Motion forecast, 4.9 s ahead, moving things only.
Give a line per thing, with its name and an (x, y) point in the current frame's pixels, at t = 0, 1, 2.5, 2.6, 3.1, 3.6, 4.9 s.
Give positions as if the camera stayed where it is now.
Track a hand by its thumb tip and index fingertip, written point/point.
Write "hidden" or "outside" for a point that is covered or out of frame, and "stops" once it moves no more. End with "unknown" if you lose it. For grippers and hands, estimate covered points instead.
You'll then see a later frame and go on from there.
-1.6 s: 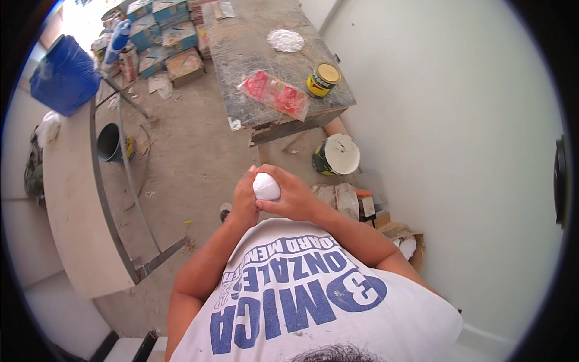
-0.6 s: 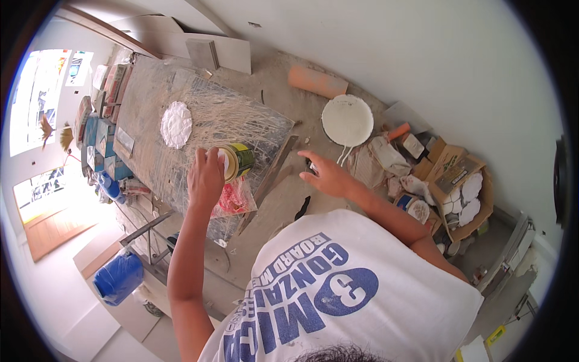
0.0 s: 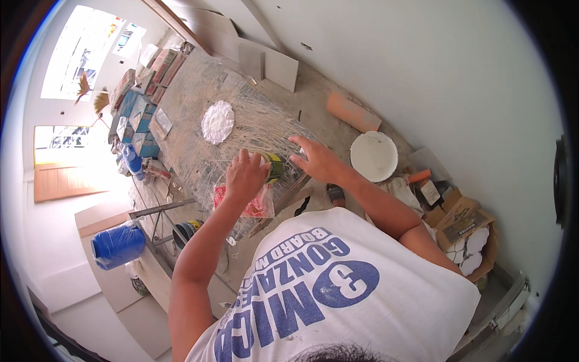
white cloth ball with string: (261, 162) (232, 268) (253, 289) (240, 286) (170, 234) (148, 202) (122, 163)
small yellow and green paint can: (270, 167) (270, 167) (189, 238) (189, 235) (170, 207) (165, 175) (159, 163)
left hand: (264, 166)/(257, 161) (226, 266)/(229, 253) (253, 286)/(255, 288) (240, 284)/(242, 286) (166, 231)/(170, 233) (143, 197)/(149, 198) (117, 163)/(125, 157)
right hand: (292, 157)/(291, 137) (199, 236)/(190, 223) (195, 238)/(180, 222) (199, 238)/(185, 223) (179, 214)/(172, 192) (174, 181)/(172, 157) (121, 170)/(124, 158)

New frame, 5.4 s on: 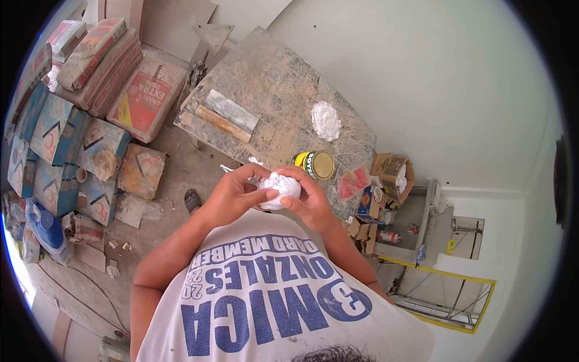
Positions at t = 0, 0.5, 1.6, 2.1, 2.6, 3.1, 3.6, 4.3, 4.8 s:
white cloth ball with string: (280, 190) (288, 203) (285, 210) (279, 209) (271, 210) (261, 196) (260, 202) (240, 197) (263, 208)
left hand: (273, 195)/(272, 183) (277, 199)/(275, 196) (278, 221)/(281, 201) (273, 205)/(271, 199) (265, 201)/(268, 196) (262, 182)/(269, 183) (253, 175)/(263, 177) (236, 169)/(256, 183) (266, 186)/(276, 192)
right hand: (280, 206)/(280, 174) (285, 225)/(290, 194) (285, 220)/(284, 192) (274, 219)/(278, 197) (264, 224)/(268, 200) (257, 215)/(265, 175) (253, 224)/(261, 179) (236, 208)/(239, 188) (261, 220)/(267, 210)

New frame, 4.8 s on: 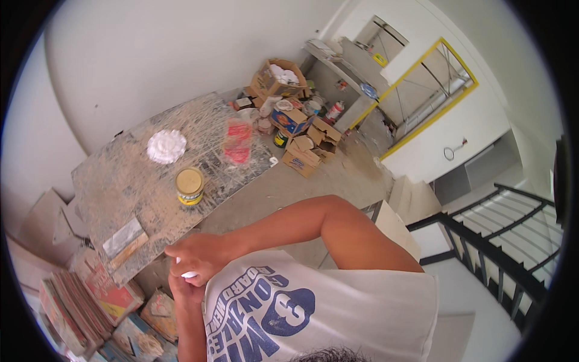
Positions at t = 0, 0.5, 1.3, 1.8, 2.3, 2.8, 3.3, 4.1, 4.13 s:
white cloth ball with string: (187, 271) (224, 232) (278, 183) (281, 176) (288, 170) (293, 187) (291, 184) (282, 182) (282, 182)
left hand: (174, 255)/(184, 247) (208, 219)/(220, 215) (265, 170)/(268, 173) (290, 175)/(282, 174) (297, 165)/(282, 169) (301, 186)/(292, 180) (248, 200)/(248, 204) (289, 171)/(275, 177) (286, 171)/(276, 178)
right hand: (193, 281)/(184, 273) (234, 244)/(228, 230) (288, 192)/(286, 174) (279, 190)/(277, 184) (287, 177)/(291, 171) (295, 202)/(285, 192) (302, 187)/(299, 174) (285, 195)/(279, 173) (286, 195)/(278, 172)

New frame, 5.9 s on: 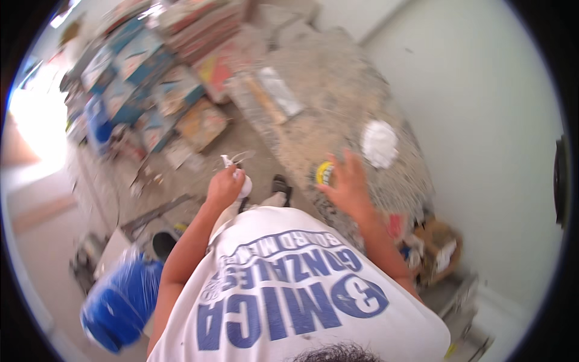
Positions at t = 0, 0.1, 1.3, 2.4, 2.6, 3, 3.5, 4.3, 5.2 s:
white cloth ball with string: (242, 186) (229, 199) (115, 179) (95, 226) (73, 228) (43, 205) (34, 167) (31, 122) (40, 84)
small yellow and green paint can: (328, 175) (332, 177) hidden (62, 147) (56, 155) (50, 152) (38, 121) hidden (45, 72)
left hand: (243, 173)/(237, 173) (231, 198)/(225, 198) (110, 184)/(114, 185) (91, 228)/(96, 225) (70, 233)/(73, 230) (41, 206)/(43, 205) (42, 179)/(44, 179) (30, 121)/(31, 122) (40, 82)/(41, 83)
right hand: (321, 187)/(333, 156) (327, 193)/(338, 160) (188, 100)/(177, 89) (65, 150)/(65, 134) (59, 158)/(61, 141) (52, 158)/(56, 143) (40, 125)/(43, 112) (42, 104)/(46, 98) (45, 77)/(49, 71)

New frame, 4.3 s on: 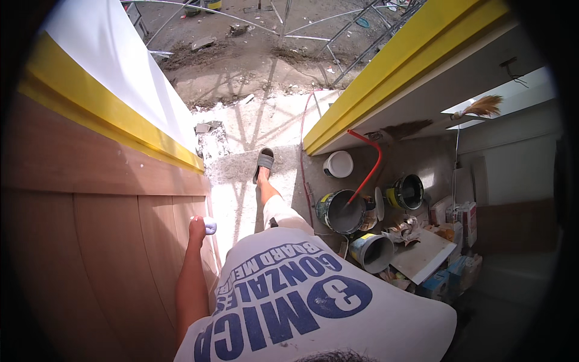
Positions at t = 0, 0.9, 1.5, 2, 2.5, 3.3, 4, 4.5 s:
white cloth ball with string: (209, 226) (215, 89) (260, 42) (336, 47) (385, 73) (412, 76) (405, 45) (346, 36)
small yellow and green paint can: hidden (303, 133) (323, 101) (411, 73) (456, 87) (457, 97) stops
left hand: (199, 218)/(204, 222) (214, 80)/(215, 86) (273, 42)/(270, 45) (341, 45)/(337, 48) (389, 74)/(388, 74) (416, 82)/(412, 80) (403, 46)/(400, 43) (337, 38)/(337, 35)
right hand: (327, 256)/(334, 243) (295, 133)/(311, 130) (322, 97)/(336, 106) (407, 69)/(421, 79) (454, 79)/(466, 92) (455, 90)/(466, 104) (389, 40)/(390, 44) (319, 24)/(317, 27)

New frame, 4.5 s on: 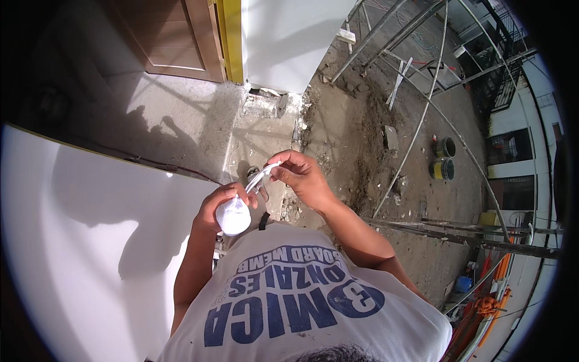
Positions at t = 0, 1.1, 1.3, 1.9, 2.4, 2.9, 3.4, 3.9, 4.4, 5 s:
white cloth ball with string: (233, 216) hidden hidden hidden (40, 100) (34, 99) (28, 110) hidden hidden hidden
left hand: (229, 188)/(244, 203) (137, 53)/(138, 58) (110, 47)/(110, 50) (58, 80)/(59, 82) (37, 105)/(38, 107) (31, 102)/(32, 104) (26, 113)/(28, 115) unknown
right hand: (274, 171)/(268, 164) (140, 51)/(139, 54) (111, 43)/(109, 46) (58, 77)/(57, 79) (38, 102)/(37, 105) (32, 101)/(32, 104) (27, 111)/(26, 113) unknown

